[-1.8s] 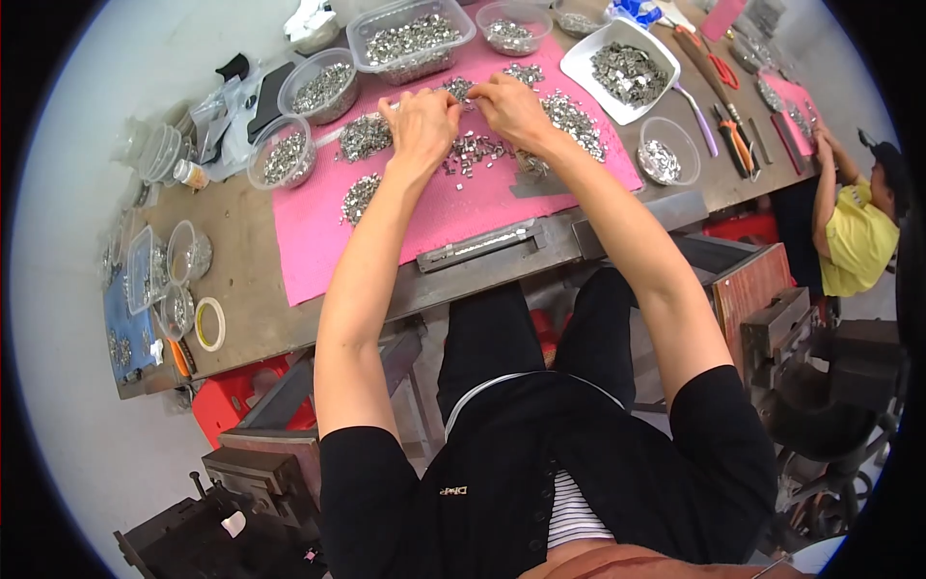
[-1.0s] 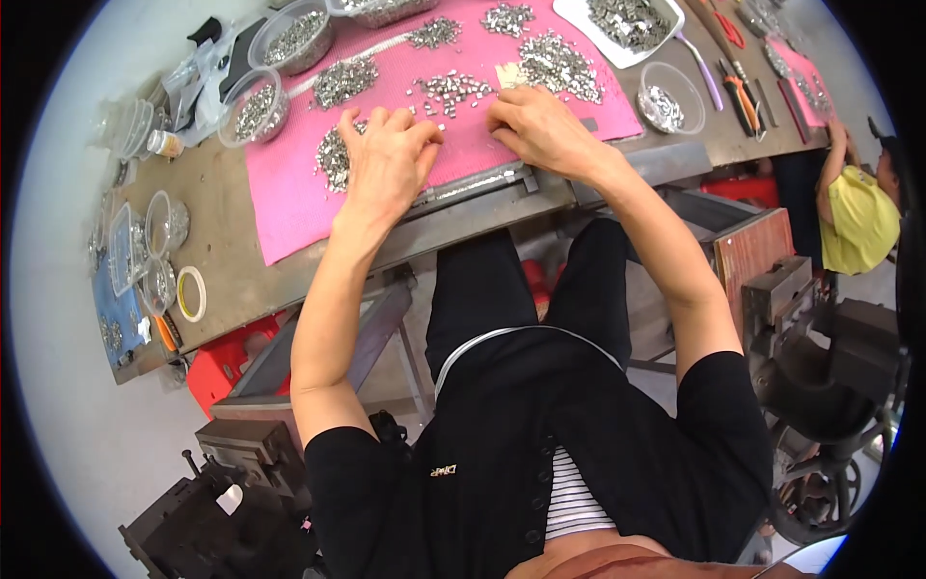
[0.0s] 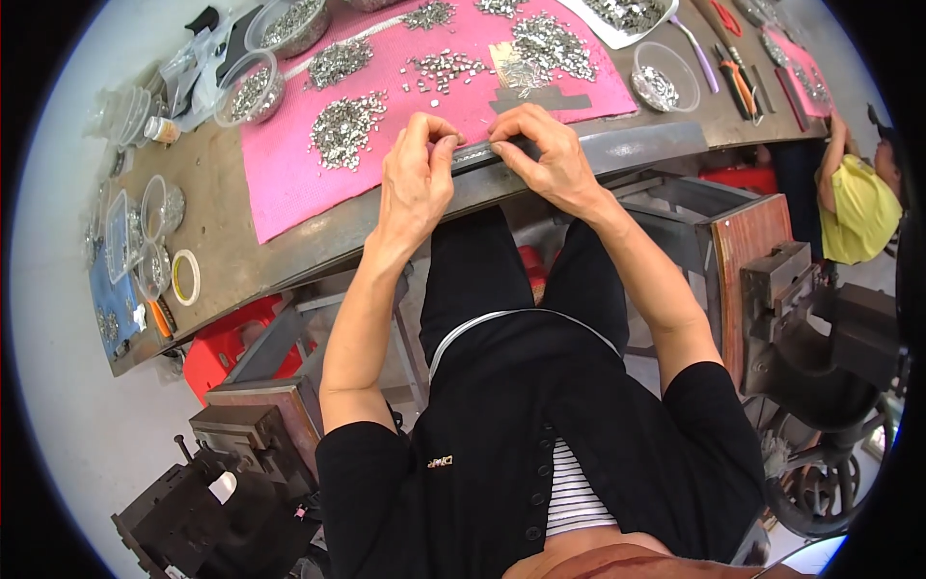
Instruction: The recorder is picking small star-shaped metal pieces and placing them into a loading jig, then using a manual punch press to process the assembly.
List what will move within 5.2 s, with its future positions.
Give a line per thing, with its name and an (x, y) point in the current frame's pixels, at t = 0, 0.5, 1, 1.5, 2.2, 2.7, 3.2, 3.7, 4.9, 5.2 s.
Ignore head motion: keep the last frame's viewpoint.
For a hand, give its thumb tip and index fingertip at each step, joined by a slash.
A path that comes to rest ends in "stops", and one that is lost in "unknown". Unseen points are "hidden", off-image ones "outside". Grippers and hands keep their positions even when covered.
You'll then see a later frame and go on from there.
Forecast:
left hand: (451, 139)/(449, 131) (477, 148)/(472, 140) (483, 151)/(479, 142) (455, 133)/(455, 118) (405, 65)/(399, 64) (396, 55)/(393, 51) (388, 54)/(382, 51) (428, 162)/(422, 155) (437, 170)/(433, 165) (440, 176)/(433, 164)
right hand: (499, 147)/(500, 138) (500, 150)/(499, 140) (500, 148)/(503, 138) (504, 156)/(503, 146) (531, 126)/(523, 118) (532, 124)/(524, 117) (531, 122)/(523, 115) (531, 122)/(524, 114) (459, 29)/(459, 24) (461, 35)/(462, 26)

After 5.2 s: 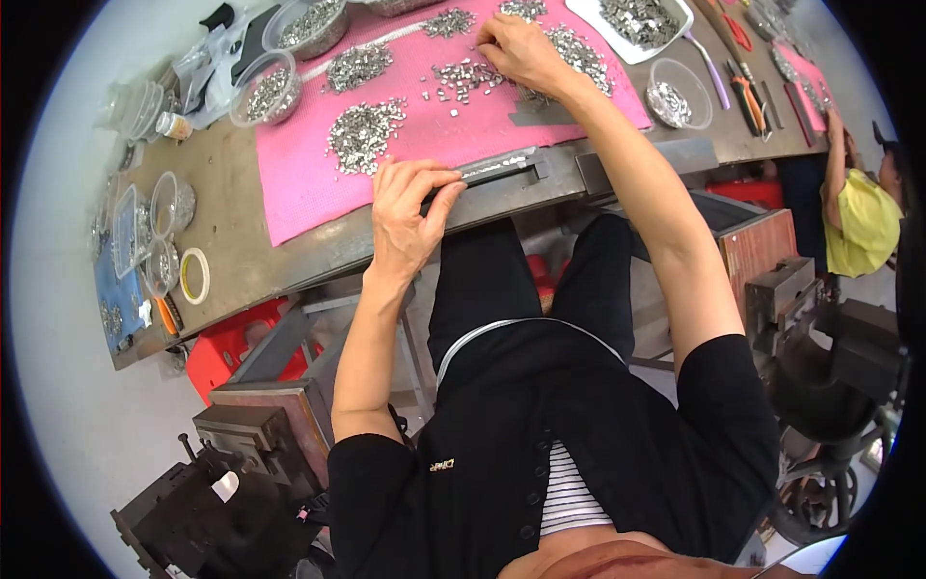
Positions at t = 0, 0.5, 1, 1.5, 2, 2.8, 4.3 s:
left hand: (459, 187)/(453, 175) (459, 192)/(445, 163) (458, 188)/(443, 159) (460, 187)/(436, 150) (465, 190)/(437, 150) (519, 109)/(531, 91) (523, 97)/(522, 88)
right hand: (481, 45)/(483, 37) (486, 59)/(489, 55) (543, 132)/(543, 127) (509, 159)/(510, 152) (510, 177)/(505, 159) (580, 132)/(577, 123) (563, 123)/(567, 119)

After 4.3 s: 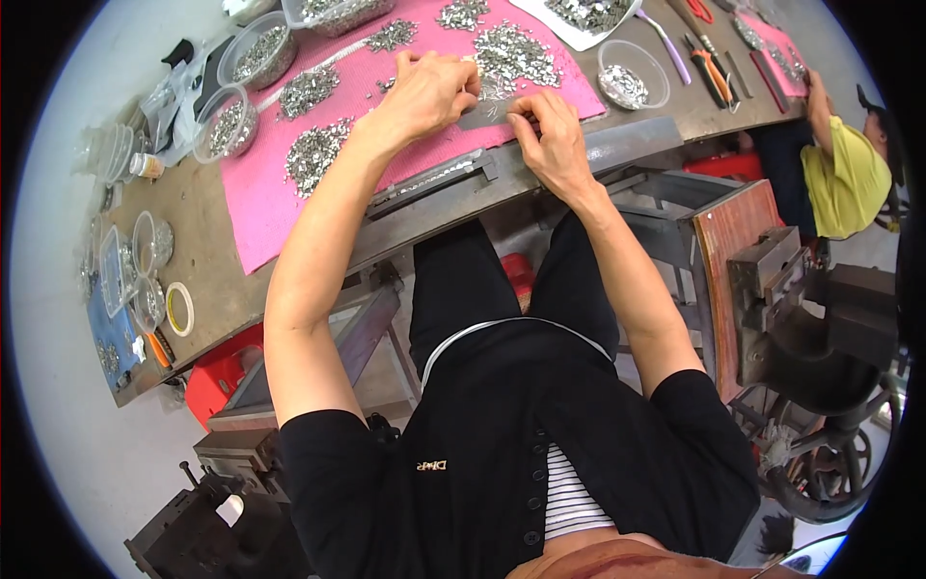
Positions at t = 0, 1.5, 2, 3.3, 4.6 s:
left hand: (468, 97)/(467, 89) (438, 169)/(435, 131) (434, 171)/(431, 128) (432, 170)/(433, 116) (433, 189)/(426, 153)
right hand: (511, 118)/(515, 113) (473, 155)/(471, 147) (514, 133)/(512, 126) (514, 136)/(512, 129) (493, 113)/(500, 111)

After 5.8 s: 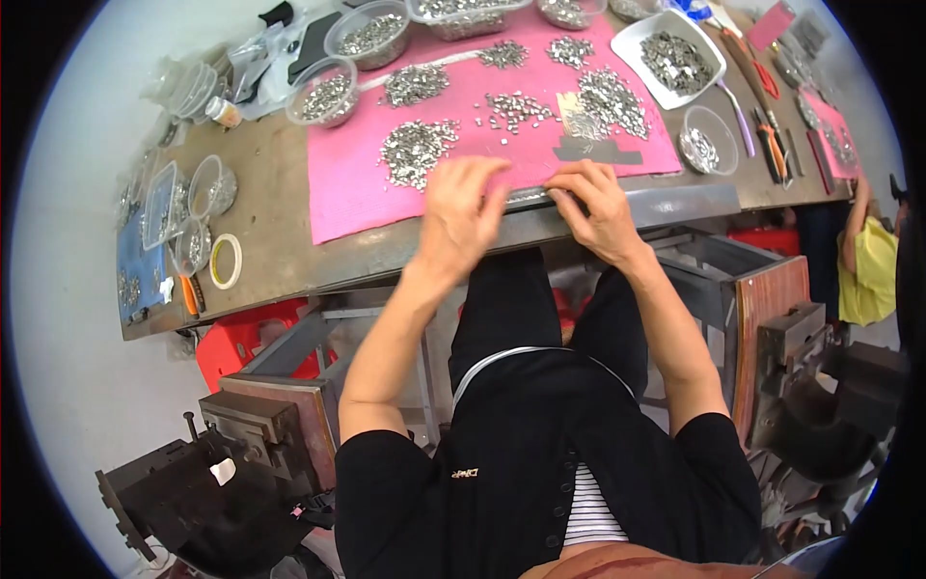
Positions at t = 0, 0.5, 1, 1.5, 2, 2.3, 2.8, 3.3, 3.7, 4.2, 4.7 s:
left hand: (494, 183)/(495, 161) (426, 93)/(421, 81) (413, 88)/(412, 81) (420, 84)/(419, 77) (449, 153)/(454, 140) (450, 163)/(446, 155) (453, 177)/(450, 171) (453, 177)/(451, 172) (473, 189)/(469, 185) (497, 196)/(493, 190) (501, 201)/(497, 197)
right hand: (556, 189)/(552, 180) (448, 88)/(440, 71) (451, 85)/(455, 78) (500, 155)/(500, 148) (502, 156)/(504, 145) (505, 160)/(513, 151) (504, 165)/(511, 157) (517, 193)/(520, 182) (514, 191)/(514, 184) (498, 156)/(507, 150) (495, 154)/(498, 144)

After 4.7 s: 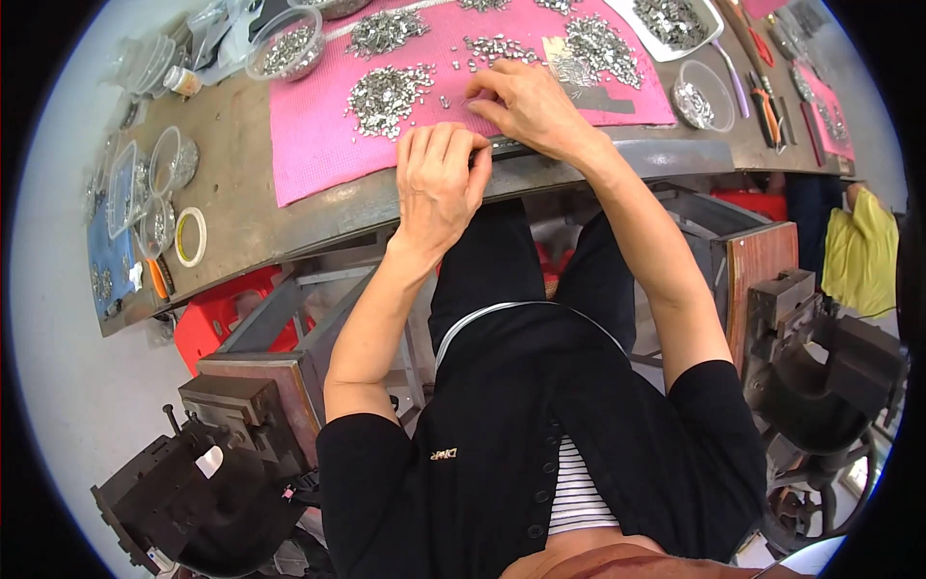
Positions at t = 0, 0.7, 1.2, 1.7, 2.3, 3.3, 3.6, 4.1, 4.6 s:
left hand: (483, 150)/(479, 146) (445, 111)/(446, 101) (428, 118)/(424, 114) (431, 121)/(425, 117) (435, 123)/(433, 116) (501, 149)/(500, 136) (493, 153)/(491, 128) (426, 94)/(423, 85) (420, 34)/(419, 29)
right hand: (476, 101)/(480, 90) (496, 118)/(499, 111) (508, 145)/(512, 136) (511, 143)/(508, 137) (445, 95)/(448, 87) (514, 107)/(514, 94) (519, 138)/(523, 127) (526, 151)/(524, 140) (554, 123)/(551, 116)

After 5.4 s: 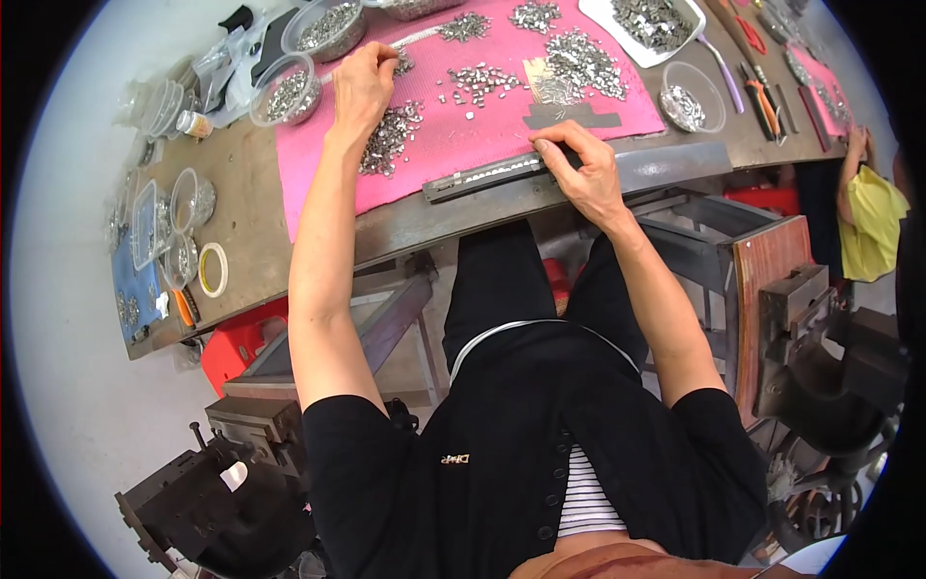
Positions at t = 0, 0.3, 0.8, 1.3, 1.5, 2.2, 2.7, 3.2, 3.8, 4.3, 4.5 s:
long steel loading jig: (489, 175) (489, 175) (489, 175) (489, 175) (489, 175) (489, 175) (489, 168) (778, 261) (807, 317) stops
black press handwheel: (813, 504) (813, 504) (813, 504) (813, 504) (813, 504) (813, 504) (813, 504) (813, 504) (813, 504) (843, 490) (846, 489)
left hand: (395, 57)/(392, 54) (423, 98)/(426, 88) (435, 154)/(432, 146) (495, 165)/(492, 160) (496, 165)/(493, 159) (502, 167)/(498, 158) (431, 200)/(413, 172) (733, 198)/(749, 177) (810, 290)/(820, 288) (773, 344)/(805, 293) (772, 342)/(806, 295)
right hand: (541, 142)/(537, 136) (542, 142)/(538, 136) (538, 143)/(537, 136) (539, 139)/(535, 133) (539, 139)/(535, 133) (536, 139)/(536, 131) (549, 179)/(538, 135) (755, 308)/(781, 294) (777, 318)/(787, 338) (783, 507)/(779, 513) (799, 527)/(793, 533)

